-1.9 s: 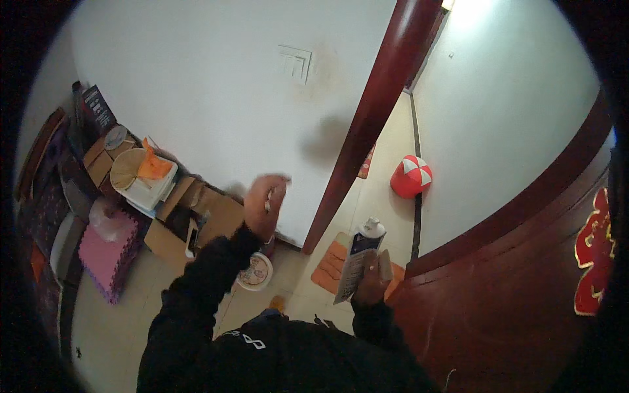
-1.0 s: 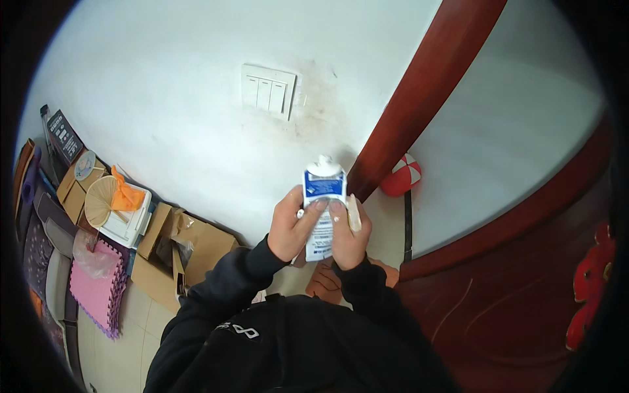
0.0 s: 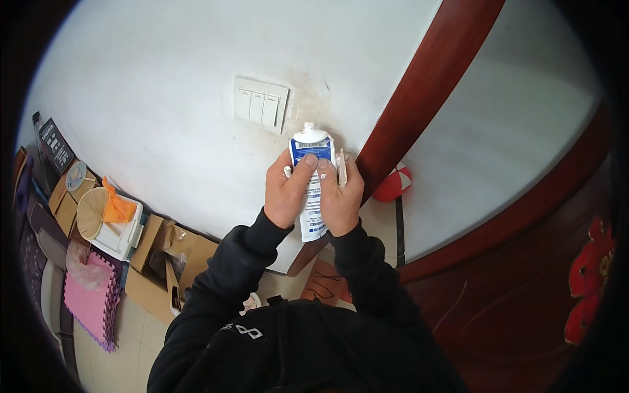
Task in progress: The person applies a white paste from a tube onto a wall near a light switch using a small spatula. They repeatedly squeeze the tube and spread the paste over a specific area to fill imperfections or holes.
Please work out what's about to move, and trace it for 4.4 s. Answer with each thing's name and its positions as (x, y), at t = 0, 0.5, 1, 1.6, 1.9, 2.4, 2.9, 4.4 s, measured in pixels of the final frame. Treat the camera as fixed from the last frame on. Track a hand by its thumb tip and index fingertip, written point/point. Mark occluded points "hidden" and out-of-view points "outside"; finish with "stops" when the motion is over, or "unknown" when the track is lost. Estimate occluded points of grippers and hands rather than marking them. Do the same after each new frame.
white and blue paste tube: (313, 181) (315, 178) (313, 180) (311, 180) (308, 182) (308, 179) (309, 182) (293, 230)
small yellow spatula: (342, 169) (342, 160) (341, 168) (335, 167) (336, 170) (334, 167) (335, 163) (341, 198)
small white nozzle cap: (287, 172) (289, 169) (286, 165) (285, 163) (283, 164) (280, 159) (274, 161) (261, 203)
left hand: (311, 158)/(318, 152) (312, 156)/(321, 148) (312, 155)/(294, 142) (309, 152)/(291, 138) (307, 154)/(292, 141) (303, 146)/(292, 141) (299, 151)/(290, 146) (281, 196)/(271, 195)
right hand: (325, 162)/(325, 163) (327, 152)/(325, 156) (325, 159)/(325, 160) (322, 157)/(322, 155) (319, 160)/(321, 161) (317, 155)/(318, 154) (313, 157)/(317, 146) (339, 214)/(339, 193)

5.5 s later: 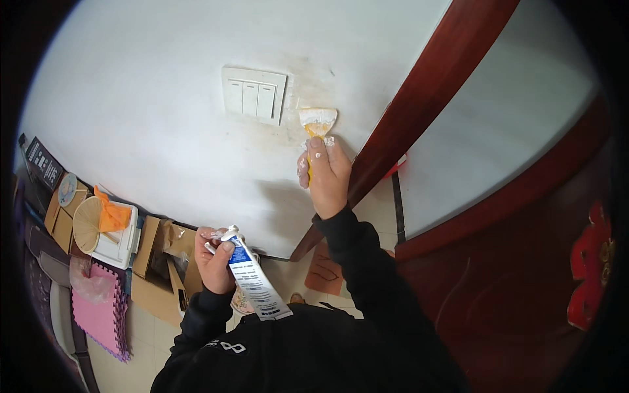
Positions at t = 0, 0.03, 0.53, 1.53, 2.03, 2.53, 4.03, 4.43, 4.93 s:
white and blue paste tube: (250, 276) (248, 276) (237, 275) stops
small yellow spatula: (316, 130) (315, 127) (298, 169) (328, 91) (314, 146) (313, 150) (325, 149) (342, 101) (353, 107)
small white nozzle cap: (210, 249) (209, 248) (198, 243) (204, 236) stops
left hand: (227, 243)/(217, 237) (225, 243)/(215, 237) (213, 239)/(205, 232) (220, 232)/(211, 226) stops
right hand: (315, 139)/(309, 154) (314, 136)/(308, 152) (299, 171)/(294, 181) (327, 108)/(331, 127) (317, 154)/(319, 168) (314, 157)/(316, 172) (323, 157)/(321, 171) (341, 112)/(346, 128) (356, 118)/(364, 133)

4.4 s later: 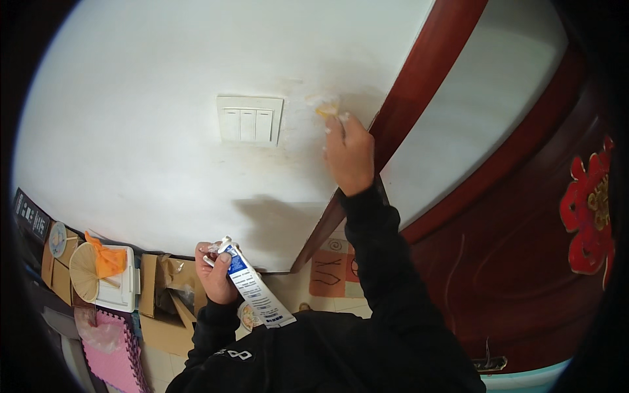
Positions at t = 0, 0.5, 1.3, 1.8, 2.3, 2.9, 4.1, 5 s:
white and blue paste tube: (251, 287) (252, 286) (253, 285) (253, 285) (253, 285) (254, 286) (247, 294) (299, 215)
small yellow spatula: (326, 110) (338, 114) (320, 109) (326, 126) (334, 129) (319, 104) (296, 171) (313, 192)
small white nozzle cap: (208, 260) (209, 260) (211, 258) (211, 258) (212, 257) (212, 262) (211, 267) (273, 200)
left hand: (224, 254)/(214, 251) (224, 253)/(216, 251) (229, 253)/(217, 248) (227, 252)/(218, 249) (228, 250)/(220, 247) (227, 255)/(219, 252) (226, 263)/(216, 249) (290, 193)/(283, 187)
right hand: (327, 120)/(333, 135) (343, 124)/(351, 137) (329, 119)/(346, 132) (329, 136)/(335, 147) (334, 135)/(333, 151) (323, 124)/(325, 141) (294, 180)/(294, 189) (303, 197)/(308, 191)

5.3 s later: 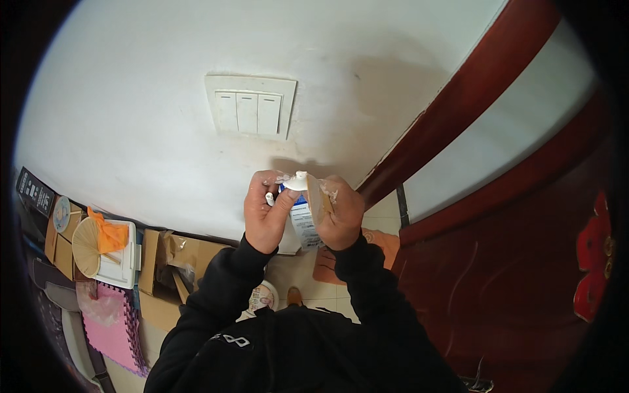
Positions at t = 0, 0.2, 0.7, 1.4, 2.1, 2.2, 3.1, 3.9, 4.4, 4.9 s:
white and blue paste tube: (303, 216) (303, 230) (290, 208) (285, 184) (282, 174) (282, 173) (277, 174) (229, 284) (217, 289) (214, 292)
small yellow spatula: (316, 200) (303, 205) (278, 195) (283, 220) (275, 216) (274, 214) (270, 206) (304, 166) (310, 173) (299, 171)
small white nozzle cap: (269, 198) (265, 198) (264, 198) (262, 198) (258, 195) (258, 193) hidden (192, 261) (180, 268) (179, 270)
left hand: (293, 190)/(284, 181) (285, 188)/(276, 181) (280, 180)/(269, 177) (281, 189)/(270, 178) (275, 179)/(268, 172) (278, 178)/(268, 170) (273, 181)/(267, 176) (201, 247)/(202, 243) (188, 255)/(190, 250) (186, 255)/(187, 250)
right hand: (313, 197)/(317, 186) (309, 197)/(311, 182) (299, 184)/(306, 177) (297, 196)/(303, 180) (290, 189)/(297, 173) (290, 189)/(297, 174) (284, 190)/(291, 179) (303, 177)/(301, 188) (302, 189)/(301, 198) (296, 182)/(297, 193)

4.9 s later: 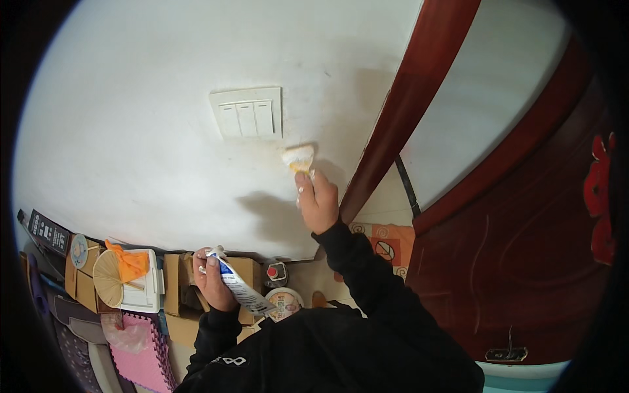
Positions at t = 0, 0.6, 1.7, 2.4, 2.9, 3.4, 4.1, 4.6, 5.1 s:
white and blue paste tube: (238, 287) (240, 287) (239, 291) (234, 289) (231, 292) (231, 294) stops
small yellow spatula: (300, 164) (325, 122) (309, 136) (310, 161) (337, 120) (325, 134) (302, 161) (285, 156) (266, 167)
small white nozzle cap: (202, 270) (203, 270) (203, 273) (197, 273) (195, 275) (195, 278) (195, 280) stops
left hand: (208, 256)/(209, 251) (209, 256)/(211, 251) (209, 258)/(210, 254) (203, 261)/(205, 253) (201, 263)/(203, 256) (201, 265)/(203, 258) (200, 267)/(201, 259) (200, 268)/(200, 261) (196, 270)/(196, 263)
right hand: (299, 174)/(302, 184) (321, 141)/(320, 154) (307, 143)/(304, 157) (309, 171)/(311, 183) (333, 131)/(330, 150) (325, 151)/(321, 167) (303, 164)/(305, 178) (283, 169)/(285, 180) (267, 179)/(277, 189)

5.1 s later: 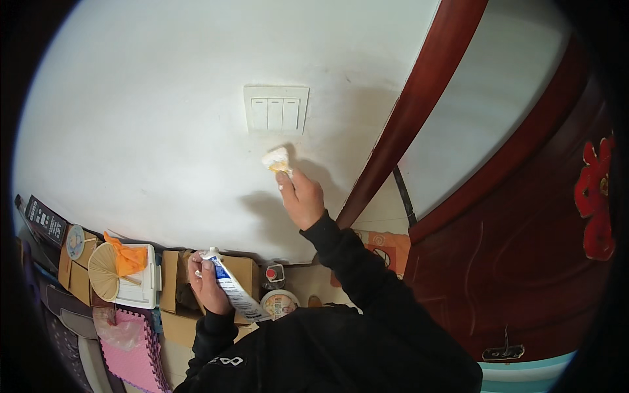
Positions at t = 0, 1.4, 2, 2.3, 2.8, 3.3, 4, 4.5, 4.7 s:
small yellow spatula: (279, 163) (325, 146) (314, 145) (324, 144) (340, 129) (312, 137) (304, 145) (293, 157) (291, 159)
right hand: (280, 175)/(288, 185) (333, 152)/(344, 162) (316, 160)/(318, 177) (324, 153)/(324, 169) (340, 139)/(333, 159) (313, 148)/(311, 167) (300, 159)/(300, 173) (292, 166)/(295, 179) (291, 168)/(293, 180)

